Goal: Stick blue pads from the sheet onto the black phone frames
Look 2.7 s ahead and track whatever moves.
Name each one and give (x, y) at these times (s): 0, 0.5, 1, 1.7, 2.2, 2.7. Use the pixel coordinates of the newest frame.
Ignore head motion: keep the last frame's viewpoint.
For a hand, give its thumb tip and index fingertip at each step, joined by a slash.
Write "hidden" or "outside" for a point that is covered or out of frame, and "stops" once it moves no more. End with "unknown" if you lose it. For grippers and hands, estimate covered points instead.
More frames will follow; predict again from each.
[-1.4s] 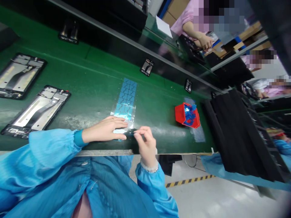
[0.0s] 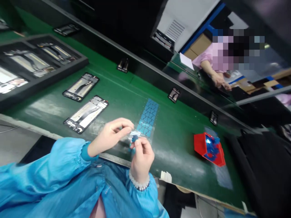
black phone frame: (86, 114) (124, 124) (133, 141) (130, 143) stops
small blue pad: (135, 139) (149, 127) (146, 132) (139, 131) stops
left hand: (129, 126)/(129, 122) (122, 135)/(113, 111) (140, 129)/(142, 120) (140, 133)/(142, 122) (141, 130)/(142, 124) (141, 129)/(141, 125)
right hand: (138, 140)/(135, 145) (127, 139)/(147, 129) (149, 135)/(147, 138) (141, 131)/(141, 138) stops

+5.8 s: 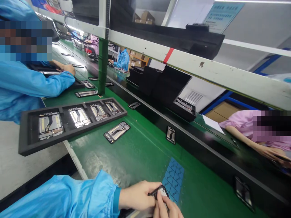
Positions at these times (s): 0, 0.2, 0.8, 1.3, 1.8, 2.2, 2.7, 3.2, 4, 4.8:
black phone frame: (148, 205) (142, 213) (142, 212) (145, 214) (150, 203) (150, 206) outside outside outside outside
left hand: (159, 205)/(169, 202) (157, 202)/(169, 200) (154, 205)/(163, 187) (156, 205)/(161, 182) (157, 194)/(161, 185) (162, 192)/(158, 187) (153, 204)/(159, 188) (154, 212)/(161, 201) (155, 210)/(162, 199) (156, 203)/(155, 191)

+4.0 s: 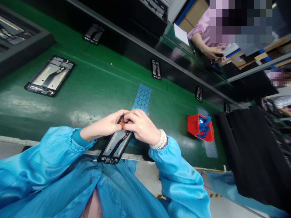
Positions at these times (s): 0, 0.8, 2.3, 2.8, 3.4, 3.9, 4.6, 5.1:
black phone frame: (116, 140) (127, 136) (131, 136) (133, 137) (133, 137) (132, 137) (130, 119) (161, 69)
black phone frame: (156, 69) (156, 69) (156, 69) (156, 69) (156, 69) (156, 69) (156, 69) (178, 75)
left hand: (126, 127)/(132, 118) (127, 123)/(125, 116) (127, 125)/(127, 121) (130, 124)/(134, 115) (126, 127)/(133, 115) (130, 124)/(132, 117) (123, 106)/(120, 93) unknown
right hand: (129, 125)/(125, 131) (134, 132)/(132, 122) (135, 131)/(132, 119) (138, 129)/(135, 119) (138, 130)/(134, 119) (138, 130)/(134, 119) (140, 124)/(136, 116) (165, 72)/(168, 72)

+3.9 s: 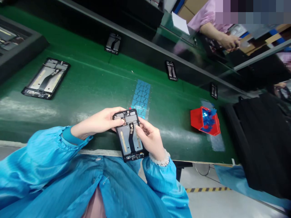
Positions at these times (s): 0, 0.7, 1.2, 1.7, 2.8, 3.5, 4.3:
black phone frame: (130, 135) (128, 113) (167, 69) stops
black phone frame: (171, 71) (171, 71) (177, 70) (158, 68) (104, 95) (104, 95) (103, 97)
clear sheet of blue pads: (141, 101) (141, 101) (141, 101) (141, 101) (145, 113) (145, 110) (143, 102)
left hand: (128, 122)/(131, 115) (120, 103)/(117, 91) unknown
right hand: (137, 127)/(133, 116) (139, 121)/(135, 113) (164, 65)/(167, 65) (153, 73)/(161, 71) (136, 138)/(134, 138) (142, 128)/(139, 134) (106, 113)/(121, 89)

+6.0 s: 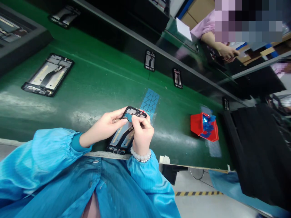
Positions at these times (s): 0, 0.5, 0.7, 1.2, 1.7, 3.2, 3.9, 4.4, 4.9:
left hand: (130, 120)/(131, 108) (129, 120)/(131, 108) (129, 120)/(131, 108) (129, 117)/(132, 112) (128, 119)/(131, 112) (128, 128)/(134, 104) stops
right hand: (134, 117)/(132, 121) (134, 117)/(132, 121) (133, 117)/(131, 121) (133, 118)/(131, 122) (132, 119)/(131, 122) (132, 116)/(145, 113) (136, 118)/(143, 109) (131, 119)/(128, 118) (135, 120)/(132, 121)

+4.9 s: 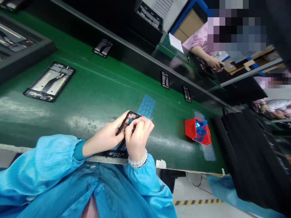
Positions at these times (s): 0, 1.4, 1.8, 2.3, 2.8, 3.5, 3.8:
black phone frame: (123, 135) (121, 142) (121, 139) (150, 74) (157, 76) stops
black phone frame: (165, 80) (165, 80) (165, 80) (165, 80) (175, 79) (132, 103) (108, 116)
left hand: (126, 130)/(128, 111) (126, 130)/(128, 111) (126, 124)/(128, 107) (117, 109)/(110, 91) (119, 117)/(120, 107) unknown
right hand: (133, 124)/(130, 125) (132, 127)/(127, 122) (135, 126)/(127, 123) (148, 80)/(148, 82) (174, 82)/(178, 84) (142, 148)/(140, 150) (140, 156)/(136, 157)

